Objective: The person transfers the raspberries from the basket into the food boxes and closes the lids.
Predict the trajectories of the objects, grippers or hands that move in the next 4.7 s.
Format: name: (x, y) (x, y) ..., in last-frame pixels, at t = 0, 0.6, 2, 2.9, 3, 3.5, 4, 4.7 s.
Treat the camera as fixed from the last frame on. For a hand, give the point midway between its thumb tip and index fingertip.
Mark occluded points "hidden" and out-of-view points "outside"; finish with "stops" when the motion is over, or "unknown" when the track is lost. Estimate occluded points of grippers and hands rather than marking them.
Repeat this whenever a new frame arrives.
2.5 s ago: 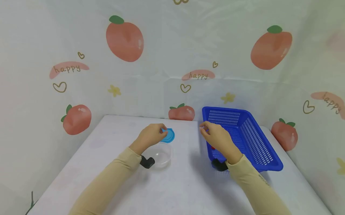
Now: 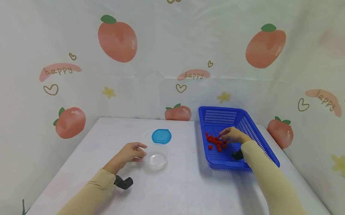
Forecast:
red raspberry: hidden hidden (218, 140) (216, 123) (215, 121) (202, 117) (181, 130) (166, 150)
right hand: (220, 139) (220, 143) (220, 143) (215, 124) (214, 121) (200, 119) (180, 132) (164, 151)

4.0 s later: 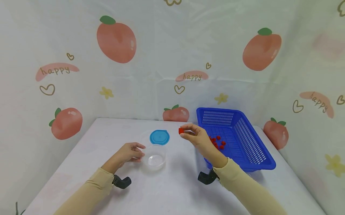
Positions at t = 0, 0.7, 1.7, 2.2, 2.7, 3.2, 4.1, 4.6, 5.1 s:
red raspberry: (181, 131) (166, 151) (164, 153) (154, 167) stops
right hand: (179, 132) (163, 152) (160, 155) (160, 156) (160, 156) (161, 155) (179, 139) (201, 119) (211, 116)

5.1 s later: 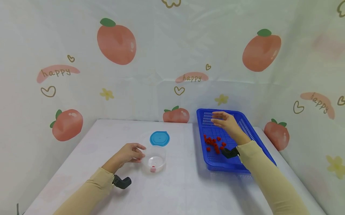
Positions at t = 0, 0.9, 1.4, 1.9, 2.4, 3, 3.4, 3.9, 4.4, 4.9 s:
red raspberry: hidden hidden hidden hidden (214, 140) (214, 134) (213, 129) (213, 119) (208, 119) (197, 124)
right hand: (211, 117) (214, 133) (214, 139) (213, 141) (213, 141) (213, 137) (212, 129) (213, 119) (208, 120) (196, 125)

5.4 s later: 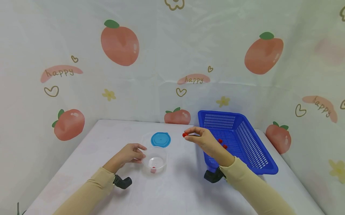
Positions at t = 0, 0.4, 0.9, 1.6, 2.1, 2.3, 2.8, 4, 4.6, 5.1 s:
red raspberry: (184, 135) (174, 143) (168, 151) (164, 154) (164, 156) (164, 156) (163, 157) (151, 163) stops
right hand: (183, 137) (172, 145) (166, 152) (162, 156) (162, 157) (161, 157) (161, 158) (163, 156) (169, 153) (186, 138)

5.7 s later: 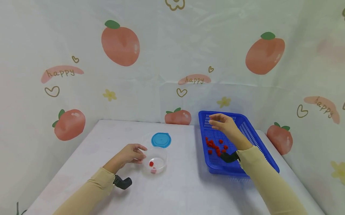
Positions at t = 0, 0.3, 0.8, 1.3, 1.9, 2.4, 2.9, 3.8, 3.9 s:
red raspberry: hidden hidden hidden hidden hidden (213, 143) (213, 142) (214, 133) (214, 132)
right hand: (208, 120) (211, 122) (212, 133) (213, 140) (213, 146) (213, 148) (214, 147) (213, 134) (213, 132)

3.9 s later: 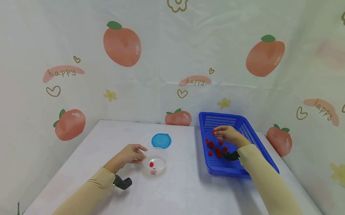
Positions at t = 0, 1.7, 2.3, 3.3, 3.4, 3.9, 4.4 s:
red raspberry: (214, 133) (196, 127) (183, 135) (165, 153) (165, 153) stops
right hand: (213, 133) (196, 127) (182, 136) (164, 154) (163, 155) stops

